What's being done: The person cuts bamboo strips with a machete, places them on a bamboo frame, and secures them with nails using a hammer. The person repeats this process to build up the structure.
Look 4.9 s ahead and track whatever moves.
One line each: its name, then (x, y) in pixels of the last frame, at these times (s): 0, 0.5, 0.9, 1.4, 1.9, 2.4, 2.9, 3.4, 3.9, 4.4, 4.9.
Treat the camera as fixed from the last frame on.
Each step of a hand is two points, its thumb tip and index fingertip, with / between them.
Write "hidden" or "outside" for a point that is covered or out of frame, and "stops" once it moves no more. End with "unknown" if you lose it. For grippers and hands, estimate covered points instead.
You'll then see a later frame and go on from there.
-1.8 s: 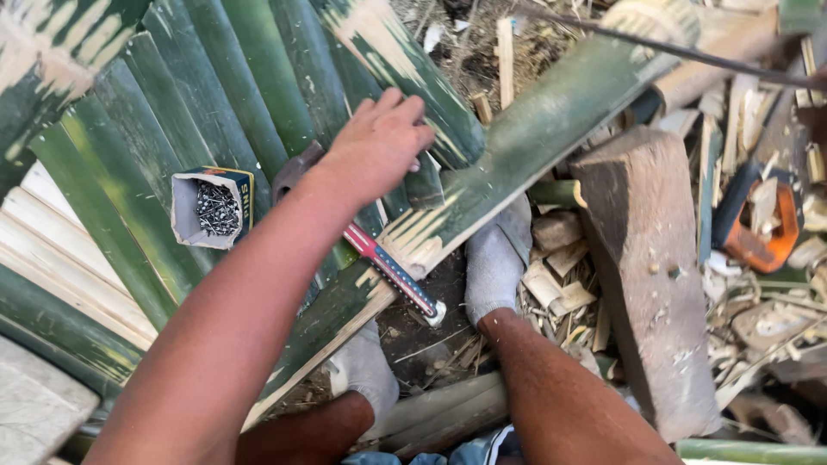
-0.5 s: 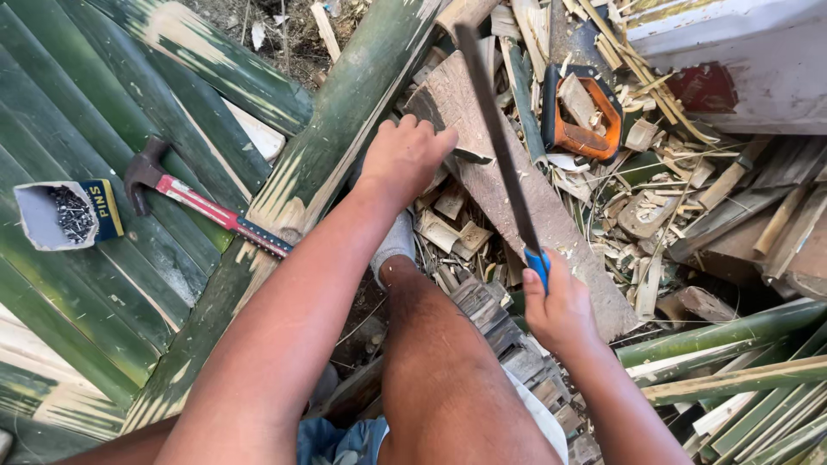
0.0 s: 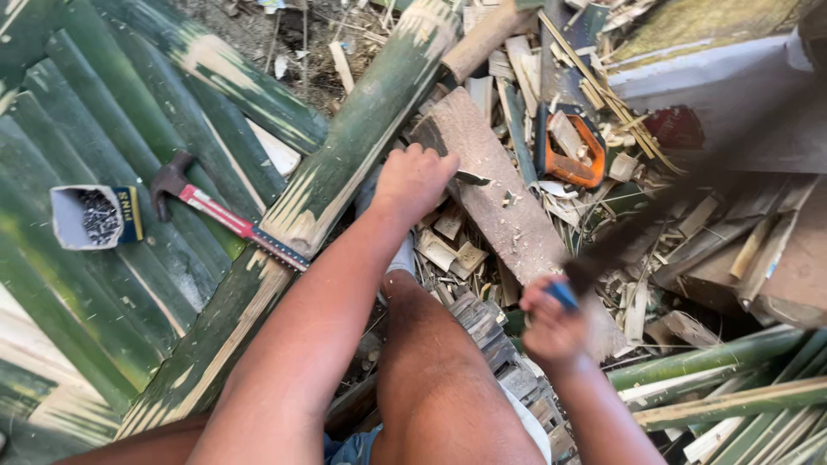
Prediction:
machete with blue handle: (659, 207) (705, 204) (500, 150) (495, 157) (494, 158) (496, 159) (483, 181) (501, 138) (502, 137) (474, 155) (506, 137)
left hand: (433, 178)/(443, 169) (431, 180)/(439, 166) (429, 180)/(436, 166) (432, 179)/(438, 169) (429, 186)/(434, 173) (426, 182)/(431, 174) (436, 213)/(432, 197) (456, 175)/(437, 173) (452, 177)/(444, 175) (461, 167)/(443, 176) (461, 168)/(447, 174)
right hand: (538, 290)/(544, 275) (555, 295)/(545, 278) (507, 262)/(509, 263) (500, 262)/(507, 257) (495, 264)/(504, 259) (495, 265)/(504, 258) (488, 267)/(500, 264) (498, 251)/(514, 235) (490, 254)/(502, 248) (480, 246)/(494, 246) (492, 251)/(502, 246)

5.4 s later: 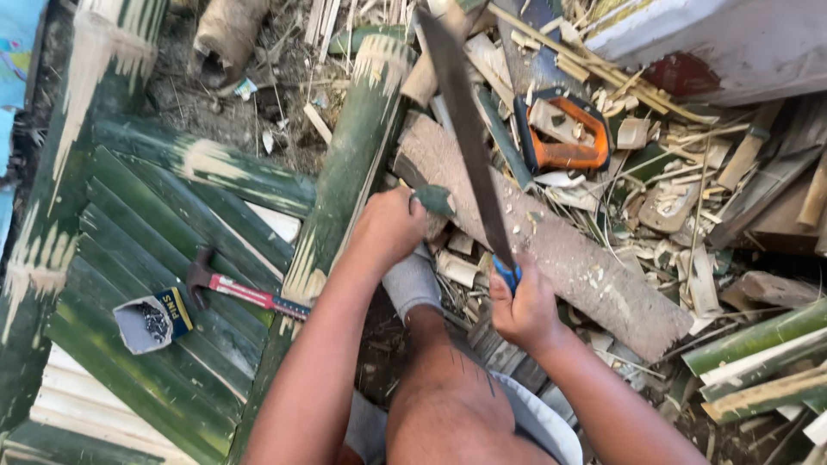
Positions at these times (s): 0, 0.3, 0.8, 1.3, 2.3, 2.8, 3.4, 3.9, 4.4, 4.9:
machete with blue handle: (473, 149) (452, 173) (452, 180) (446, 190) (467, 174) (507, 167) (488, 132) stops
claw hammer with red handle: (251, 294) (251, 294) (251, 294) (251, 294) (251, 294) (251, 294) (251, 294) (251, 294) (244, 302) (280, 300)
short green bamboo strip: (430, 200) (431, 202) (431, 196) (437, 203) (427, 197) (285, 235) (262, 217) (262, 223) stops
left hand: (417, 203)/(410, 210) (424, 207)/(414, 213) (421, 202)/(413, 217) (442, 213)/(437, 231) (411, 210)/(409, 206) (260, 232)/(262, 222) (264, 232)/(232, 193) (242, 241)/(231, 196) (146, 334)/(147, 331) (161, 323)/(161, 317)
right hand: (494, 275)/(504, 261) (484, 266)/(498, 262) (487, 267)/(499, 266) (480, 269)/(494, 258) (501, 262)/(514, 260) (541, 236)/(558, 219) (300, 223)/(289, 201) (265, 242)/(269, 234) (273, 316)/(270, 294) (312, 311)/(319, 306)

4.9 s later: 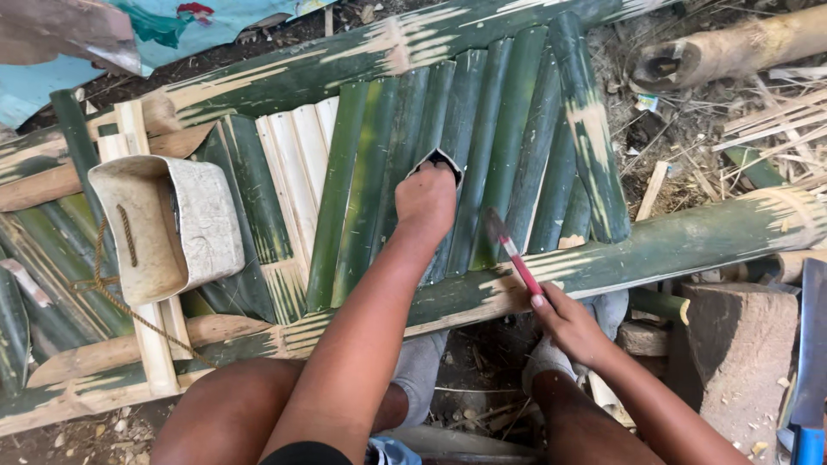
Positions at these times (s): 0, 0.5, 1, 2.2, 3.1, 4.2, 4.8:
claw hammer with red handle: (522, 269) (576, 293) (647, 273) (612, 242) (642, 259) (641, 258) (612, 238)
left hand: (442, 186)/(442, 180) (473, 182)/(475, 170) (567, 195)/(569, 185) (576, 197)/(571, 190) (576, 197)/(574, 189) (572, 249)/(578, 206) (565, 238)/(576, 215)
right hand: (538, 305)/(532, 303) (586, 313)/(577, 311) (647, 300)/(634, 297) (615, 266)/(618, 270) (641, 281)/(628, 296) (645, 280)/(640, 291) (621, 261)/(632, 259)

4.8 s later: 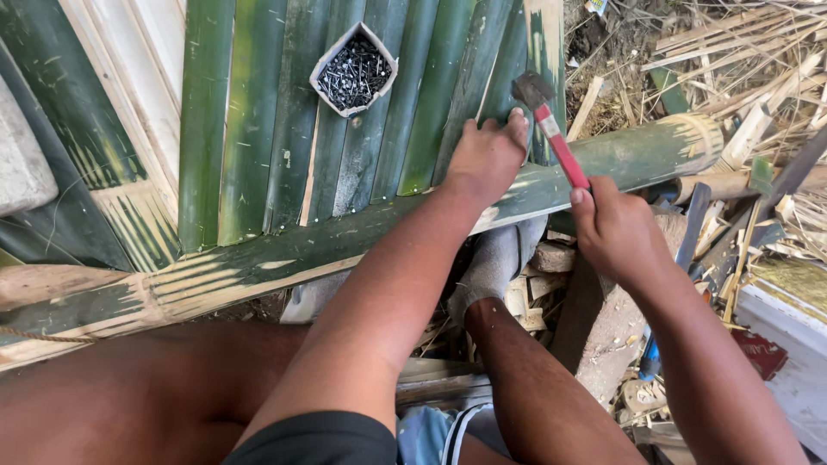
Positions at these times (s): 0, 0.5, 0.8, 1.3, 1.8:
claw hammer with red handle: (566, 158) (574, 147) (580, 146) (605, 154) (566, 207)
left hand: (504, 151)/(517, 122) (505, 148)/(519, 119) (507, 149)/(516, 123) (497, 152)/(516, 134) (509, 142)/(507, 146)
right hand: (580, 188)/(587, 184) (588, 183)/(594, 191) (588, 177)/(598, 189) (605, 189)/(603, 196) (576, 244)/(582, 246)

